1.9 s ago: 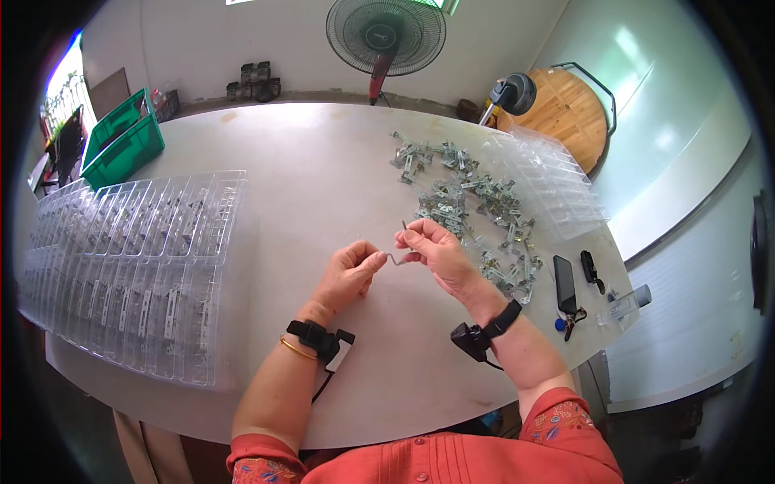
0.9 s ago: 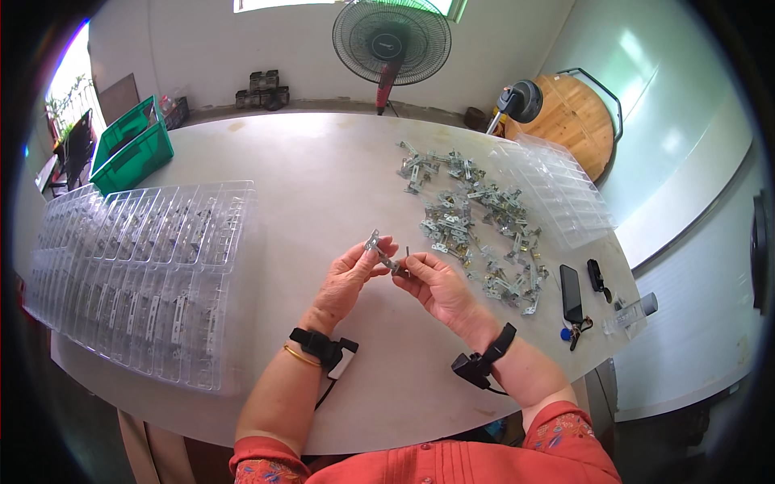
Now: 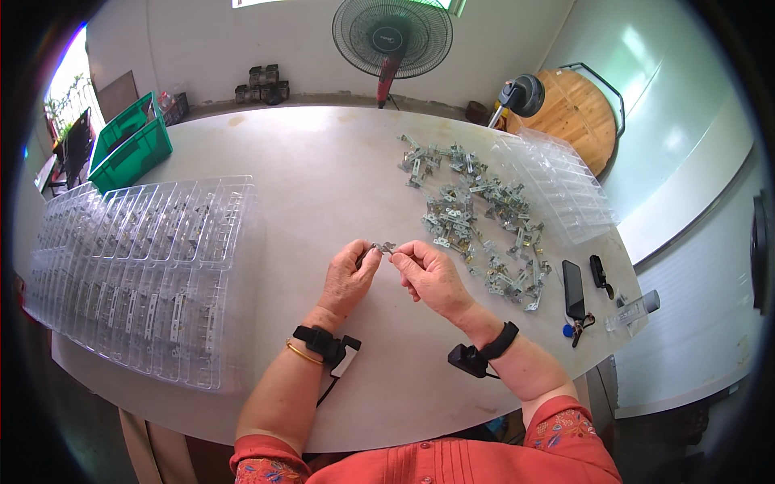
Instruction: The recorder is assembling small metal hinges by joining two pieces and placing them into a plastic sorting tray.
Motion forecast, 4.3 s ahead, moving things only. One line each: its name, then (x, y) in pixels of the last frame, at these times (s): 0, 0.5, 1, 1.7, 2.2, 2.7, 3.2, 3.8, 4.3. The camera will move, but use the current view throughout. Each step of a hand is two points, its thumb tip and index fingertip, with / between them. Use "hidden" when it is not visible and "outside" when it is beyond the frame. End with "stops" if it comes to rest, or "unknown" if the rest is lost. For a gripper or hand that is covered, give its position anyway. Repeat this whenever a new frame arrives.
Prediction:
silver metal hinge bracket: (379, 248) (382, 249) (393, 258) (384, 251) (384, 252) (397, 262) (397, 270) (395, 265) (408, 260)
thin metal rod tool: (391, 252) (393, 250) (394, 247) (405, 242) (396, 253) (399, 252) hidden hidden (414, 250)
left hand: (376, 249)/(375, 258) (372, 246)/(373, 255) (384, 255)/(377, 264) (373, 247)/(378, 264) (372, 248)/(378, 264) (389, 263)/(382, 269) (401, 275)/(392, 277) (401, 271)/(392, 267) (392, 262)/(396, 275)
right hand: (395, 256)/(392, 260) (399, 256)/(397, 263) (400, 256)/(397, 254) (409, 247)/(407, 253) (403, 257)/(401, 264) (415, 262)/(402, 254) (408, 261)/(399, 262) (413, 257)/(406, 259) (429, 249)/(422, 247)

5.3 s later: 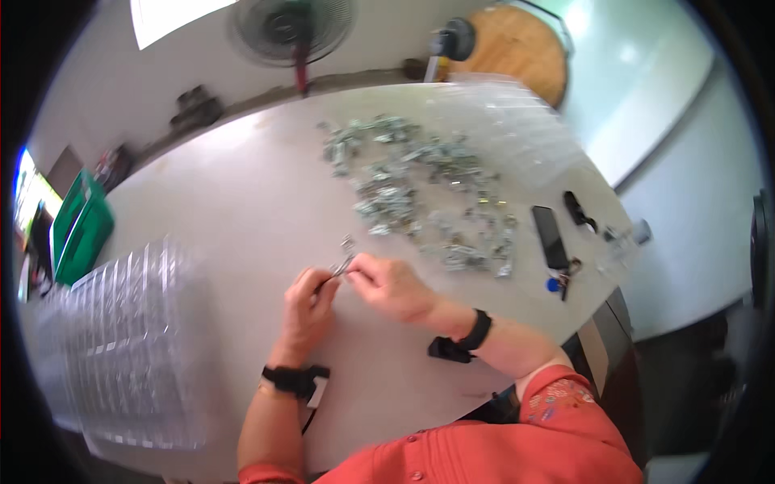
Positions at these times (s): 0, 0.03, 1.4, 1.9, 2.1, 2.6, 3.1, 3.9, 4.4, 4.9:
silver metal hinge bracket: (341, 265) (344, 265) hidden hidden hidden hidden hidden (300, 325) (203, 412) (153, 395)
thin metal rod tool: hidden hidden hidden hidden hidden hidden (348, 264) (339, 297) (333, 321) (335, 322)
left hand: (338, 277)/(334, 276) (334, 280)/(330, 280) (318, 296)/(325, 302) (335, 295)/(331, 276) (331, 292)/(328, 277) (299, 269)/(293, 260) (300, 267)/(297, 261) (295, 347)/(289, 333) (208, 433)/(191, 419) (161, 408)/(153, 403)
right hand: (358, 272)/(359, 269) (354, 272)/(356, 268) (347, 284)/(346, 289) (352, 273)/(350, 278) (345, 274)/(339, 276) (351, 282)/(353, 281) (356, 277)/(353, 275) (370, 293)/(371, 296) (343, 329)/(348, 330) (344, 328)/(350, 329)

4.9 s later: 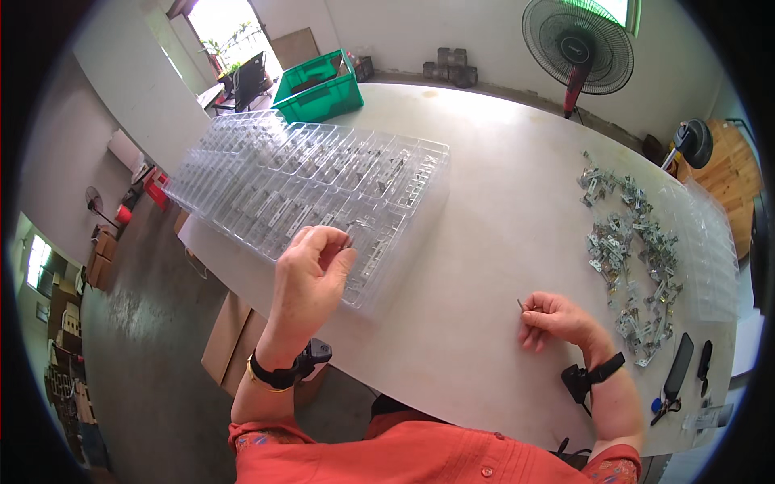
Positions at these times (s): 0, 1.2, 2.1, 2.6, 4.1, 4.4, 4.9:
silver metal hinge bracket with brass fitting: hidden hidden hidden hidden (535, 233) (532, 243) (543, 255)
thin metal rod tool: (521, 305) (518, 306) hidden hidden (513, 298) (522, 295) (541, 288)
left hand: (348, 251)/(342, 242) (374, 248)/(362, 241) (611, 297)/(606, 288) (639, 333)/(632, 319) (537, 222)/(540, 235) (531, 233)/(531, 245) (537, 247)/(536, 261)
right hand: (524, 315)/(525, 319) (522, 317)/(519, 320) (515, 318)/(506, 321) (556, 328)/(538, 327) (520, 310)/(513, 315) (530, 306)/(523, 310) (545, 295)/(540, 301)

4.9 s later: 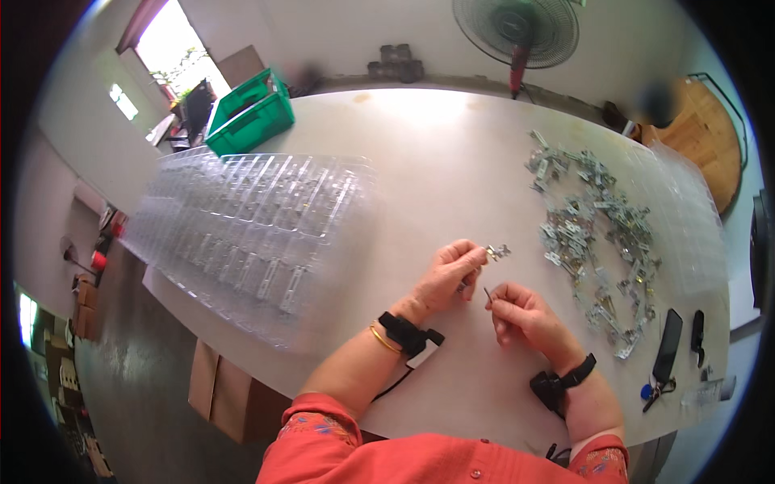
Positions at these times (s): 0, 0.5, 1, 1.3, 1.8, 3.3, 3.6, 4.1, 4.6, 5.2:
silver metal hinge bracket with brass fitting: (488, 257) (484, 257) (485, 258) (490, 267) (500, 279) (495, 270) (501, 282) (496, 271) (499, 274) (510, 252)
thin metal rod tool: (488, 294) (502, 268) (502, 268) (500, 266) (508, 267) (504, 264) (506, 265) (515, 258) (519, 256) (529, 246)
left hand: (479, 249)/(481, 264) (475, 249)/(476, 262) (477, 254)/(476, 264) (482, 262)/(481, 269) (495, 273)/(489, 279) (485, 265)/(479, 272) (490, 280)/(485, 282) (491, 279)/(487, 274) (483, 264)/(488, 273) (474, 250)/(487, 261)
right hand: (494, 301)/(490, 308) (509, 278)/(501, 283) (508, 276)/(501, 281) (508, 276)/(507, 270) (511, 273)/(507, 277) (510, 276)/(503, 269) (512, 275)/(501, 274) (517, 265)/(508, 262) (524, 261)/(517, 261) (539, 255)/(533, 253)

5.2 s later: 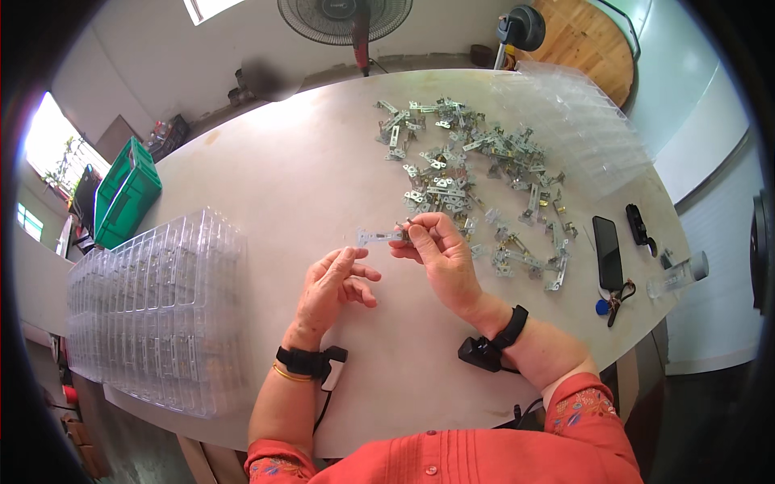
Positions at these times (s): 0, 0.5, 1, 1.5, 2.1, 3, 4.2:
silver metal hinge bracket with brass fitting: (381, 237) (358, 261) (361, 263) (366, 266) (363, 263) stops
thin metal rod tool: (400, 224) (360, 304) (378, 251) (379, 256) (381, 258) (382, 251) (375, 258)
left hand: (345, 250)/(367, 253) (345, 252)/(361, 251) (352, 255)/(369, 260) (359, 256)/(368, 269) (383, 266)/(384, 274) (346, 248)/(361, 263) (347, 254)/(358, 270)
right hand: (414, 229)/(408, 228) (374, 304)/(367, 299) (389, 259)/(384, 263) (386, 261)/(383, 266) (392, 265)/(391, 265) (393, 259)/(387, 261) (385, 266)/(385, 269)

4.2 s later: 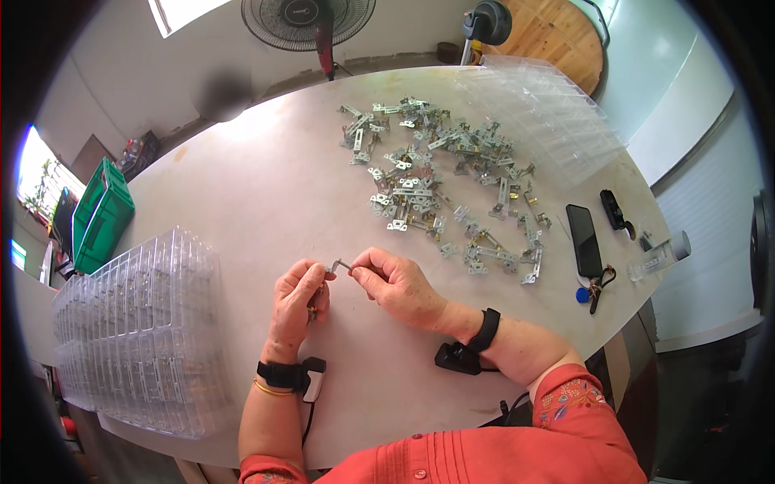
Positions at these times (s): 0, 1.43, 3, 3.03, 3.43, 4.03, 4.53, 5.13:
silver metal hinge bracket with brass fitting: (329, 272) (359, 281) (331, 257) (332, 256) (345, 256) (352, 265) (332, 260) (331, 252)
thin metal rod tool: (345, 265) (356, 270) (346, 263) (347, 263) (353, 273) (355, 267) (357, 263) (359, 257)
left hand: (316, 264)/(330, 279) (358, 285)/(357, 291) (321, 263)/(330, 260) (320, 263)/(329, 260) (334, 267)/(339, 261) (338, 271)/(343, 268) (321, 252)/(329, 258) (330, 257)/(325, 261)
right hand: (356, 272)/(356, 275) (362, 271)/(357, 276) (362, 268)/(358, 268) (362, 270)/(358, 270) (363, 275)/(363, 275) (357, 287)/(359, 292) (368, 266)/(367, 274) (370, 261)/(370, 268)

